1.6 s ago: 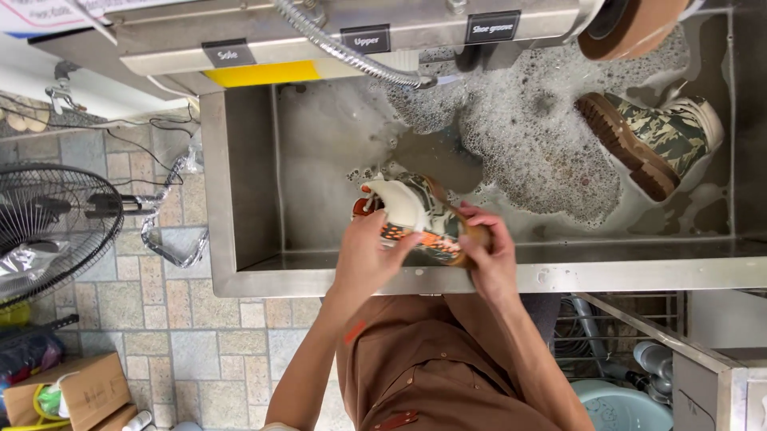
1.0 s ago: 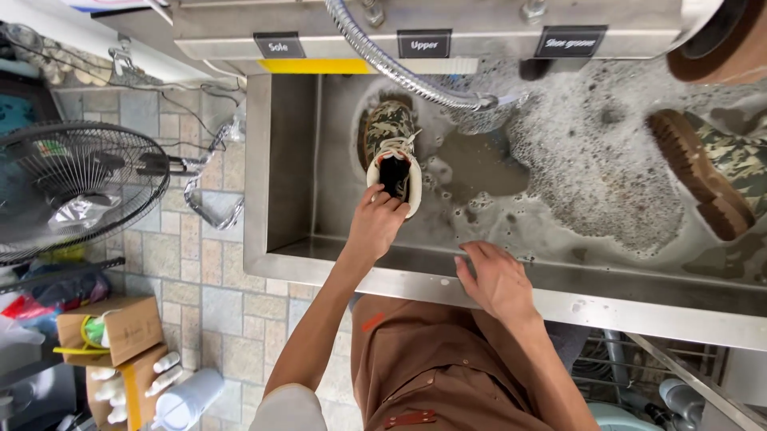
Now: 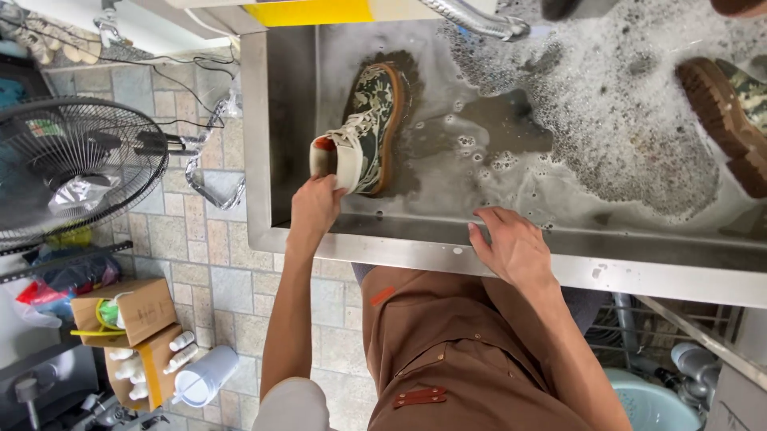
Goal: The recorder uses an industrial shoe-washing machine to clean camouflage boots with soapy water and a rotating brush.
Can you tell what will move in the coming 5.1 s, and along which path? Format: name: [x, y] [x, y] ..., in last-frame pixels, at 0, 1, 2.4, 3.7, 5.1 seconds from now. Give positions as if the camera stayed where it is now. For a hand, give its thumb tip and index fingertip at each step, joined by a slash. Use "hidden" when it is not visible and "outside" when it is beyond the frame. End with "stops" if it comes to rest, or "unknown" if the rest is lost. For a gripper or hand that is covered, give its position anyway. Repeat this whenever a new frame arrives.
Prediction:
camouflage boot with cream collar and brown sole: [363, 129] [375, 136] [758, 176] outside outside
left hand: [345, 189]/[336, 191] [377, 206]/[370, 189] [765, 229]/outside outside outside
right hand: [474, 226]/[480, 213] [735, 210]/[754, 206] [726, 212]/[743, 168] outside outside

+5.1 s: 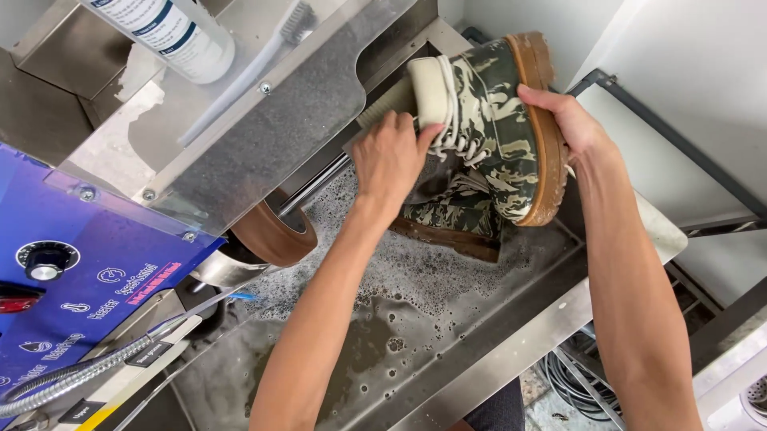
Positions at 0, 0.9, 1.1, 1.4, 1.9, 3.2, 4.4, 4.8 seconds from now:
camouflage boot with cream collar and brown sole: [491, 126] [454, 129] [453, 128] [451, 131] [445, 136] [436, 138] [438, 133] [439, 128]
left hand: [437, 130]/[405, 132] [397, 93]/[378, 99] [398, 90]/[380, 94] [401, 93]/[384, 100] [398, 100]/[381, 99] [380, 115]/[357, 109] [386, 105]/[351, 85] [396, 117]/[359, 90]
right hand: [523, 90]/[510, 106] [452, 106]/[465, 118] [457, 104]/[463, 120] [464, 117]/[479, 121] [471, 171]/[479, 132] [487, 161]/[472, 165] [499, 164]/[481, 142] [494, 144]/[477, 145]

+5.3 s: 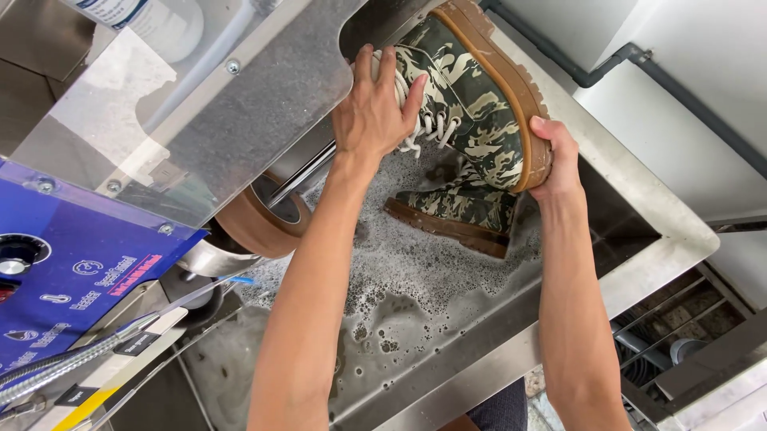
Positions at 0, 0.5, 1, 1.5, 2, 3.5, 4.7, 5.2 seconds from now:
camouflage boot with cream collar and brown sole: [470, 101] [471, 101] [453, 120] [449, 131] [447, 136] [469, 120] [438, 133] [433, 137]
left hand: [417, 76]/[385, 50] [422, 79]/[393, 45] [388, 110]/[367, 75] [393, 86]/[366, 83] [379, 101]/[366, 97] [400, 73]/[386, 78] [366, 189]/[357, 177] [357, 186]/[335, 172]
right hand: [541, 119]/[513, 117] [536, 121]/[506, 123] [517, 147]/[490, 135] [499, 182]/[491, 133] [494, 192]/[485, 123] [522, 154]/[509, 119] [520, 143]/[499, 141] [516, 141]/[491, 140]

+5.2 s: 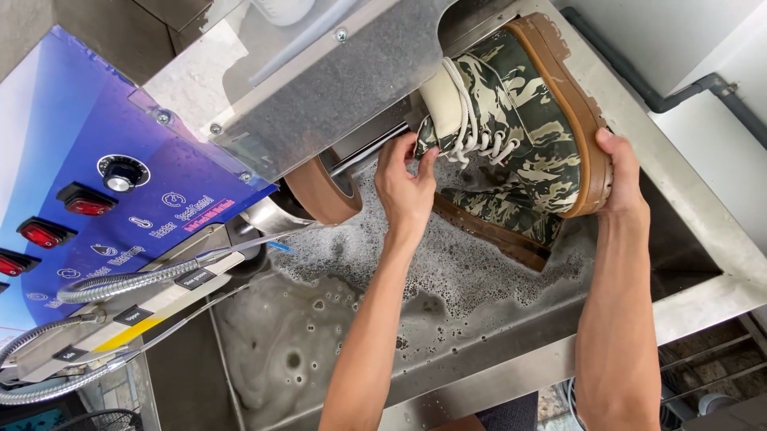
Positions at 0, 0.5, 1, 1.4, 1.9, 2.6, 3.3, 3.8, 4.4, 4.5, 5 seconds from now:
camouflage boot with cream collar and brown sole: [521, 117] [540, 115] [546, 120] [551, 121] [546, 121] [536, 119] [527, 115] [534, 115] [554, 108] [556, 105] [546, 111]
left hand: [438, 151]/[419, 133] [451, 141]/[433, 129] [512, 121]/[480, 64] [503, 94]/[472, 51] [493, 99]/[458, 57] [475, 112]/[443, 73] [452, 91]/[426, 78] [450, 88]/[436, 76] [476, 65]/[464, 65] [477, 63]/[466, 64] [461, 74]/[451, 77]
right hand: [604, 137]/[572, 135] [629, 145]/[594, 135] [622, 146]/[586, 142] [622, 148]/[587, 135] [616, 151]/[587, 146] [605, 145]/[581, 126] [606, 140]/[578, 121] [613, 132]/[578, 138] [640, 125]/[605, 127] [641, 124]/[606, 127] [628, 123]/[593, 125]

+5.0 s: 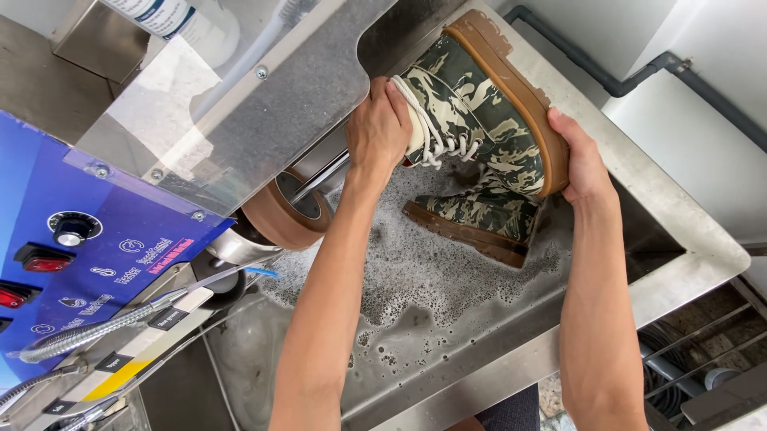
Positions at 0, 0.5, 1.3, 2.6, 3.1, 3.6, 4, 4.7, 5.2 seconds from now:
camouflage boot with cream collar and brown sole: [482, 108] [474, 107] [455, 109] [446, 106] [455, 104] [461, 100] [462, 101] [463, 102] [446, 108]
left hand: [393, 85]/[388, 88] [383, 98]/[378, 98] [405, 167]/[394, 160] [399, 122]/[346, 95] [378, 65]/[368, 67] [373, 70]/[372, 92] [373, 69]/[368, 79] [376, 85]/[369, 84] [381, 149]/[369, 137]
right hand: [559, 109]/[535, 115] [551, 109]/[528, 117] [528, 108]/[515, 113] [522, 119]/[514, 115] [520, 127]/[515, 116] [519, 126]/[515, 115] [526, 122]/[519, 114] [527, 128]/[525, 114] [508, 132]/[505, 122]

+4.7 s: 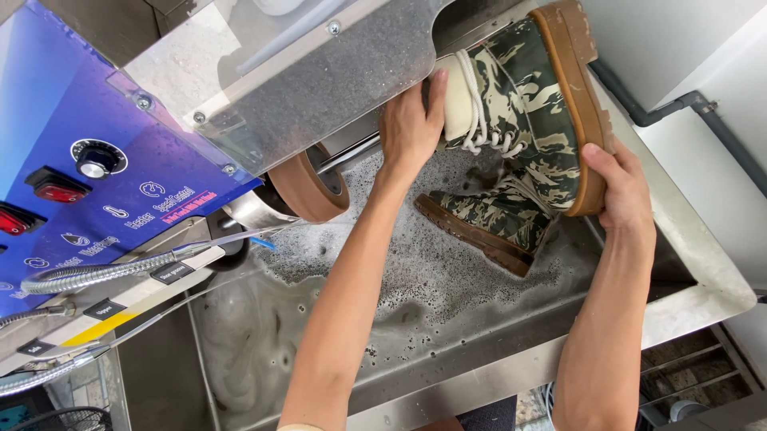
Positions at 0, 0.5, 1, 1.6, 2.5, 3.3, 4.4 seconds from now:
camouflage boot with cream collar and brown sole: [527, 110] [502, 112] [507, 115] [511, 118] [506, 115] [503, 119] [498, 119]
left hand: [444, 76]/[429, 74] [424, 143]/[412, 129] [434, 153]/[432, 147] [448, 121]/[421, 98] [453, 80]/[420, 68] [418, 75]/[408, 71] [405, 98]/[400, 85]
right hand: [591, 148]/[582, 133] [566, 149]/[557, 137] [578, 140]/[555, 143] [583, 139]/[555, 144] [574, 139]/[553, 139] stops

